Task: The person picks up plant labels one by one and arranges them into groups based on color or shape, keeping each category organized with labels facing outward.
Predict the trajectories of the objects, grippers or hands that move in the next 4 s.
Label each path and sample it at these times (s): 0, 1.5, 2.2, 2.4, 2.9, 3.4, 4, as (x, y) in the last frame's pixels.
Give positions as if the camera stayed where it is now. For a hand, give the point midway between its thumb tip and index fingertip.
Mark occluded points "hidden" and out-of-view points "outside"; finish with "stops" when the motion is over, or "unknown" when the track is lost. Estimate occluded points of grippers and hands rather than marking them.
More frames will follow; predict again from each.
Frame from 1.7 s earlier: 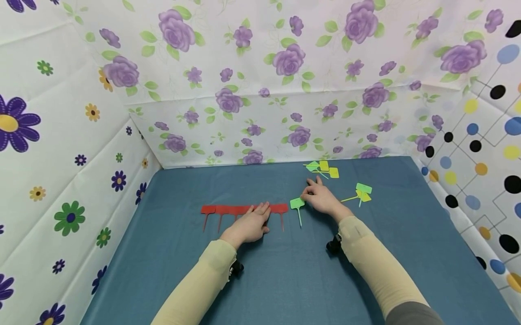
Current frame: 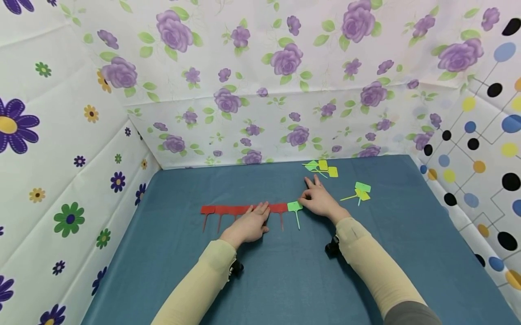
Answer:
right hand: (297, 202) (301, 202) (307, 199) stops

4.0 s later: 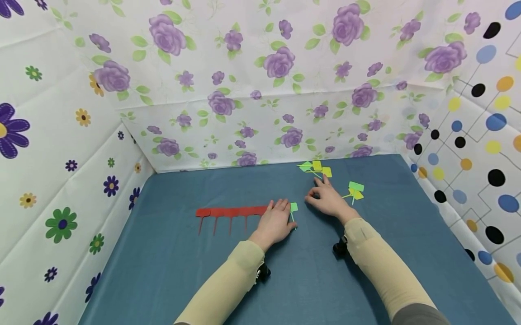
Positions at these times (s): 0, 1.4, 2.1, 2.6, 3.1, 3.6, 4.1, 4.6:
green plant label: (306, 167) (305, 167) (308, 168) (316, 171) stops
yellow plant label: (317, 165) (317, 165) (330, 164) (340, 164) stops
yellow plant label: (326, 172) (326, 172) (339, 173) (349, 173) stops
right hand: (302, 198) (303, 169) (311, 171) (318, 170) stops

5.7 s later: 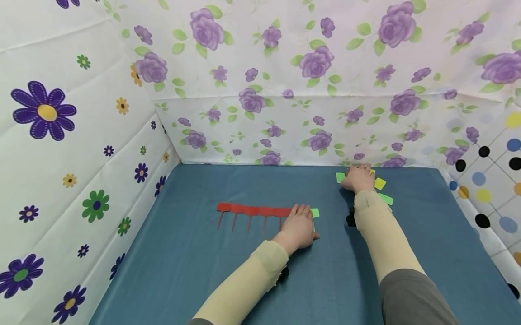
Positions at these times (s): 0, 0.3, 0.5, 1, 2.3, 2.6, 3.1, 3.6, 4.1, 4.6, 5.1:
green plant label: (340, 178) (342, 177) (344, 176) (340, 175) (330, 209) (329, 211) stops
right hand: (342, 176) (344, 177) (343, 179) (337, 172) (331, 205) (332, 207) (331, 208) stops

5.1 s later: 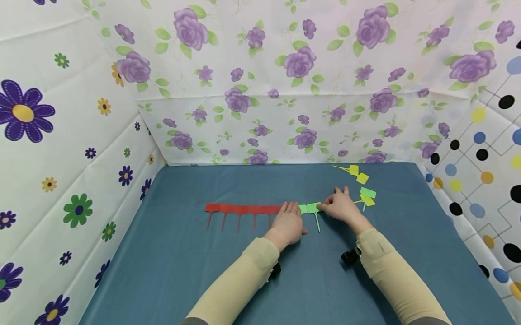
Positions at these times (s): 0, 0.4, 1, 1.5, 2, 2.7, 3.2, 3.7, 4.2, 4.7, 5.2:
right hand: (316, 207) (317, 207) (318, 207) (318, 207) (318, 208) (321, 205) (336, 202) (354, 199) (366, 199) (369, 195) (365, 190)

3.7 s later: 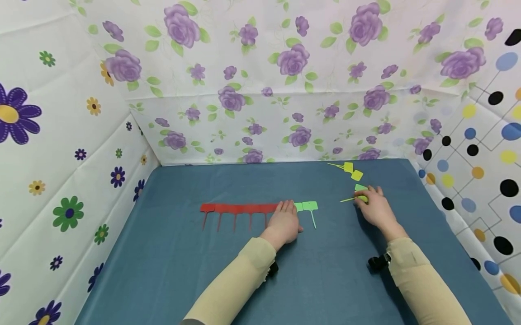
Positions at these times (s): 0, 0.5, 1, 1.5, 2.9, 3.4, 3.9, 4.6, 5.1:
green plant label: (361, 188) (361, 188) (361, 188) hidden (359, 186) (359, 186) (360, 186) (358, 187) (348, 190)
right hand: (349, 197) (360, 196) (363, 192) (360, 187) (362, 189) (362, 189) (360, 190) (361, 188) (350, 191)

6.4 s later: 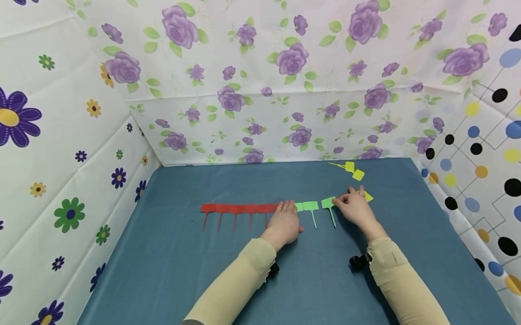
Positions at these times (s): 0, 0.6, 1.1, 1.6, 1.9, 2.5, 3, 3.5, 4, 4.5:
right hand: (330, 202) (329, 205) (329, 206) (328, 206) (328, 205) (330, 205) (331, 205) (332, 203) (334, 203) (342, 203)

